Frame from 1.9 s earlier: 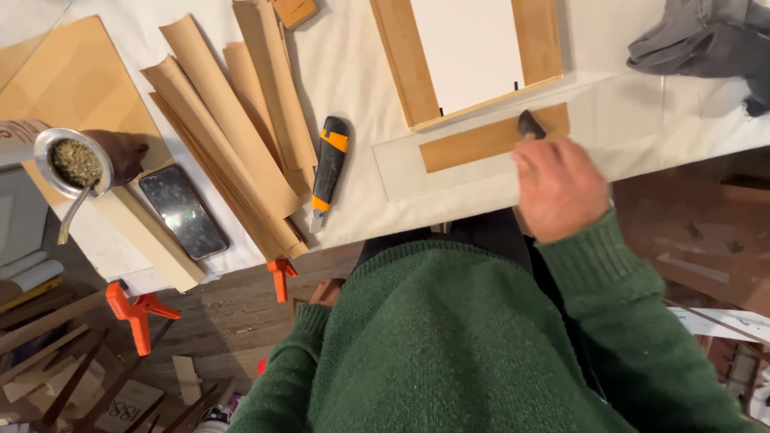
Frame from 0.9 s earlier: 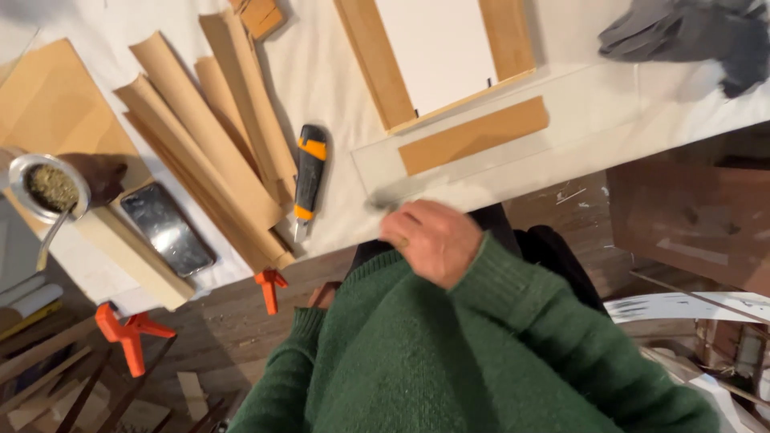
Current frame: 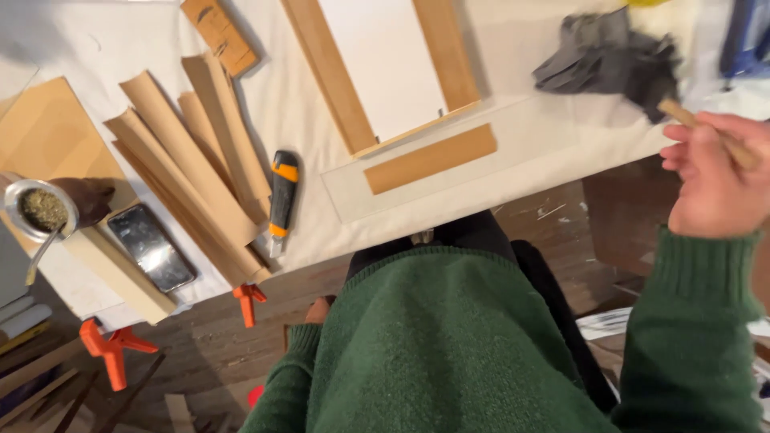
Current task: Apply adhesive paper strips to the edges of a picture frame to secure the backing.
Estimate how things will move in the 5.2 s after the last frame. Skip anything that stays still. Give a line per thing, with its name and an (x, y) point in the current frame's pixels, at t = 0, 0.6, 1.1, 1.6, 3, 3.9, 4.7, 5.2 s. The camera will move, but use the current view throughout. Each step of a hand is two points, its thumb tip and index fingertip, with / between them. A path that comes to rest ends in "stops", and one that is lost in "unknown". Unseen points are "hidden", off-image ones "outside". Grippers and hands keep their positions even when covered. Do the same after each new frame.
black foam brush with wooden handle: (692, 123) outside outside outside hidden hidden hidden hidden
brown adhesive paper strip: (431, 159) (431, 159) (431, 159) (430, 168) (390, 129) stops
left hand: (335, 309)/(333, 303) (374, 280)/(372, 279) (394, 284)/(389, 286) (386, 289)/(379, 292) (329, 172)/(320, 161) (328, 168)/(321, 153) stops
right hand: (695, 125)/(693, 124) outside (527, 142)/(513, 142) (504, 149)/(496, 134) (453, 92)/(456, 97) stops

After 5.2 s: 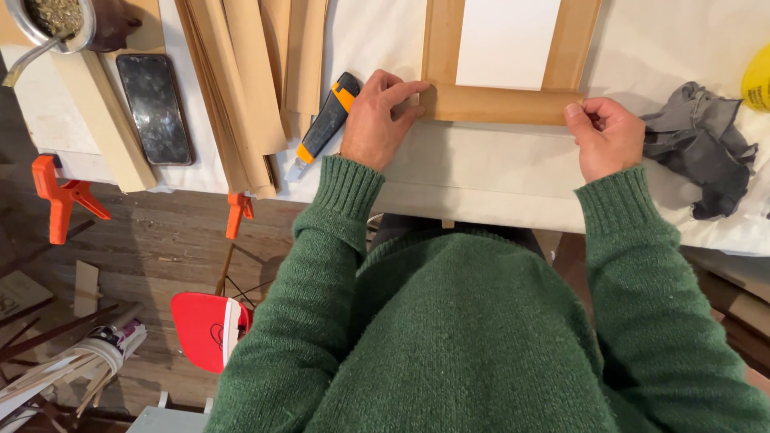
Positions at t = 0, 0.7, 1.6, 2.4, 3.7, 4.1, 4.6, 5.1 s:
left hand: (419, 112)/(424, 84) (470, 189)/(460, 123) (488, 177)/(464, 115) (531, 195)/(529, 131) (526, 194)/(529, 132) stops
right hand: (570, 107)/(573, 113) (570, 105)/(574, 111) (573, 102)/(575, 109) (580, 113)/(586, 106) (568, 120)/(591, 103) (568, 120)/(592, 104) (557, 120)/(591, 101) (570, 97)/(616, 77)

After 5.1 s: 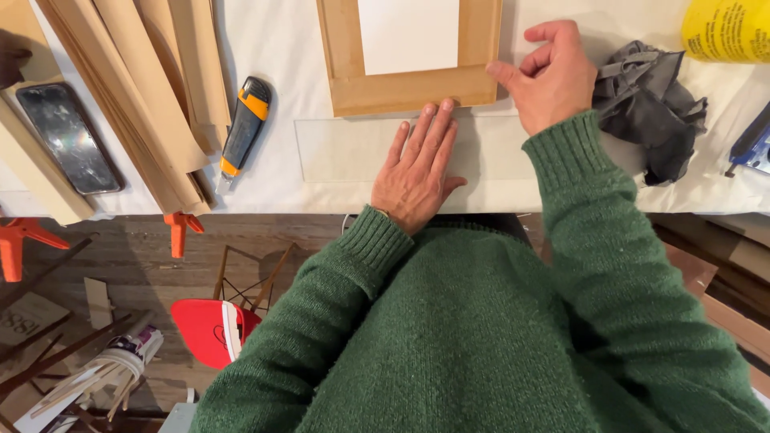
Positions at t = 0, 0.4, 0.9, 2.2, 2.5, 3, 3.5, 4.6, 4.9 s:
gray cloth rag: (650, 106) (650, 106) (650, 106) (740, 109) outside (526, 113) (376, 43) (169, 130) (219, 32)
left hand: (460, 182)/(449, 120) (458, 183)/(448, 123) (460, 203)/(454, 203) (697, 192)/(731, 166) (681, 153)/(715, 96) (351, 45)/(349, 58) outside/(309, 2) outside/(304, 2) outside/(296, 5)
right hand: (492, 69)/(535, 40) (485, 109)/(532, 65) (481, 99)/(517, 61) (725, 133)/(694, 115) (692, 141)/(675, 106) (488, 140)/(515, 107) (416, 110)/(421, 73) (271, 157)/(250, 125) (324, 127)/(319, 73)

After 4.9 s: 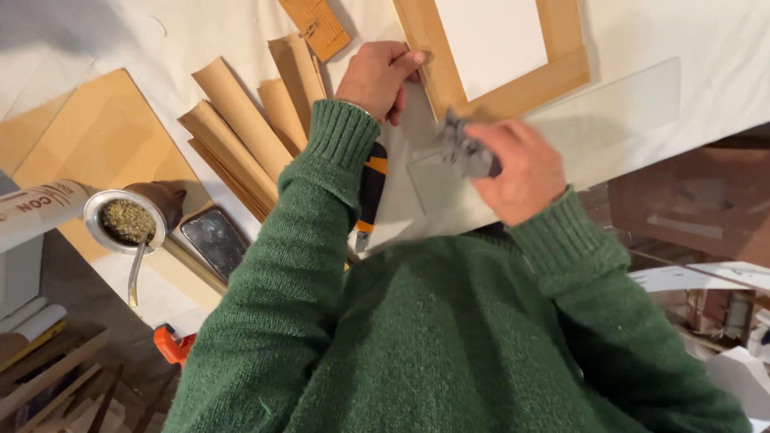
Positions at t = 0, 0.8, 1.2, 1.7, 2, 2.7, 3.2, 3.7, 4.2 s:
gray cloth rag: (467, 149) (476, 187) (490, 145) outside stops
left hand: (421, 50)/(412, 82) (421, 59)/(414, 87) (423, 60)/(418, 86) (425, 59)/(421, 85) (424, 58)/(422, 83) (425, 59)/(422, 82) (423, 59)/(424, 78) (420, 58)/(421, 75) (427, 119)/(417, 120)
right hand: (471, 175)/(460, 134) (481, 221)/(471, 193) (511, 155)/(497, 133) (665, 68)/(701, 36) (504, 136)/(509, 133) (635, 68)/(656, 55) (590, 70)/(612, 55) (587, 64)/(612, 50) (589, 58)/(615, 44)

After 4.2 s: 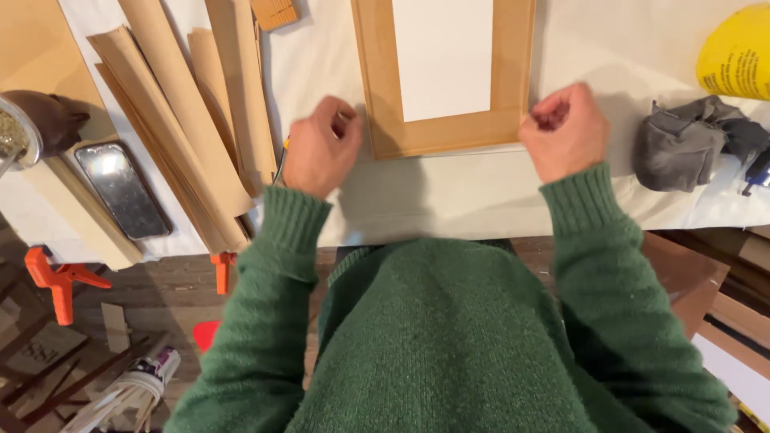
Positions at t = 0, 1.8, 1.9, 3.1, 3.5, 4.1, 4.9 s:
wooden picture frame with white backing: (444, 52) (436, 24) (442, 13) (438, 61) (427, 61) (412, 62) (412, 62)
left hand: (359, 122)/(351, 120) outside outside (427, 191)/(429, 166) (438, 176)/(448, 166) (373, 55)/(387, 37) outside
right hand: (527, 113)/(550, 108) (447, 163)/(443, 156) (469, 157)/(469, 147) unknown

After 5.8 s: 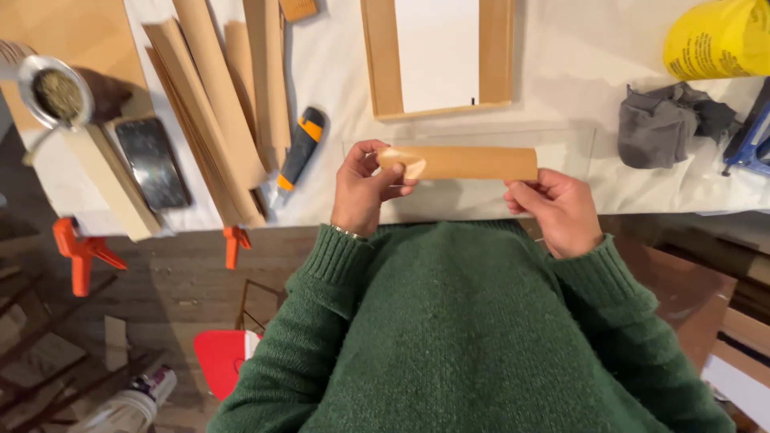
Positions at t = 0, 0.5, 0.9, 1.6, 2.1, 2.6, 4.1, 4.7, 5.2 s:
black foam brush with wooden handle: outside outside outside outside (507, 168) (576, 168) (512, 168) (425, 192) (384, 174)
brown adhesive paper strip: (460, 164) (470, 181) (465, 174) (471, 179) (473, 169) (465, 167) stops
left hand: (397, 165)/(389, 150) (405, 171)/(400, 174) (410, 176)/(400, 180) (411, 179)/(407, 178) (408, 196)/(411, 180) (394, 204)/(403, 180) (376, 210)/(372, 201) (345, 240)/(330, 242) (347, 222)/(328, 235)
right hand: (520, 189)/(509, 184) (511, 187)/(514, 168) (515, 169)/(527, 158) outside (542, 168)/(543, 165) (588, 178)/(600, 177) (511, 180)/(516, 188) (413, 215)/(410, 209) (375, 198)/(367, 191)

